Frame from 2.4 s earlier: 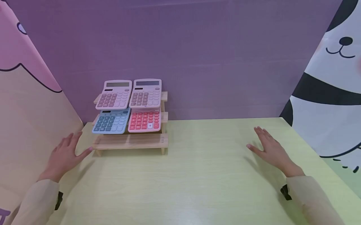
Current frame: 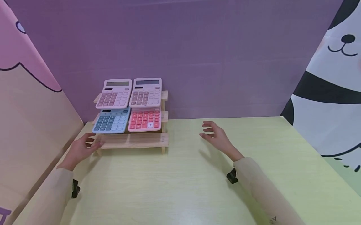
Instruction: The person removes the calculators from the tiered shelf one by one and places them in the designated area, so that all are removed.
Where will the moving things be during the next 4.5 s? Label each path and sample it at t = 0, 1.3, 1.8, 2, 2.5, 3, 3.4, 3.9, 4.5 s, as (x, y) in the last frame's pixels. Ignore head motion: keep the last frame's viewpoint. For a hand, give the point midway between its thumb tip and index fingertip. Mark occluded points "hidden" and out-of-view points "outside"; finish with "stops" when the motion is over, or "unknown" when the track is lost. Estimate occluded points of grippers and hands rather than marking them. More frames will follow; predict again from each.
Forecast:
right hand: (208, 127) (182, 123) (178, 118) (177, 117) (174, 117) stops

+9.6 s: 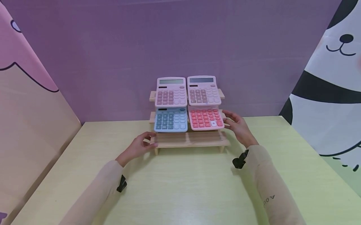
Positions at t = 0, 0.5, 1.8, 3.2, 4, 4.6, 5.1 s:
right hand: (229, 115) (229, 114) (231, 114) (229, 101) (224, 100) stops

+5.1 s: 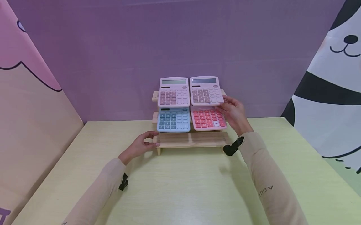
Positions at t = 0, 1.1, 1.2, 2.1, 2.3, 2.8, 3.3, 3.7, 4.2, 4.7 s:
pale pink calculator: (206, 91) (208, 89) (209, 89) (223, 91) (227, 92) (235, 93) (244, 94) (250, 99) (249, 109) (245, 117)
right hand: (227, 100) (229, 98) (230, 98) (243, 100) (247, 101) (255, 102) (264, 103) (269, 107) (268, 117) (264, 123)

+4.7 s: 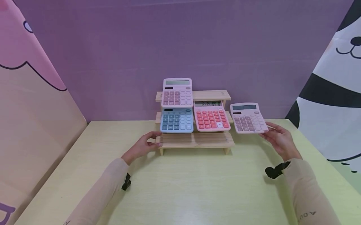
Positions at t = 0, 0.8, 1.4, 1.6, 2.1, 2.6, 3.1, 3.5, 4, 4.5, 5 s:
pale pink calculator: (248, 118) (245, 124) stops
right hand: (267, 125) (265, 129) (264, 132) (265, 132) (265, 132) (263, 133) stops

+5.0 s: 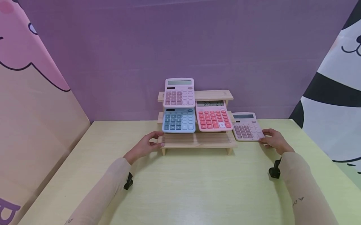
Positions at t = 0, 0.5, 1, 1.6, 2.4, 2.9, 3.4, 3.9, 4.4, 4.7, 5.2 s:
right hand: (264, 134) (265, 132) (263, 124) (257, 121) (244, 113) (234, 112) (220, 110) (211, 107) (205, 104) (203, 103) (201, 102)

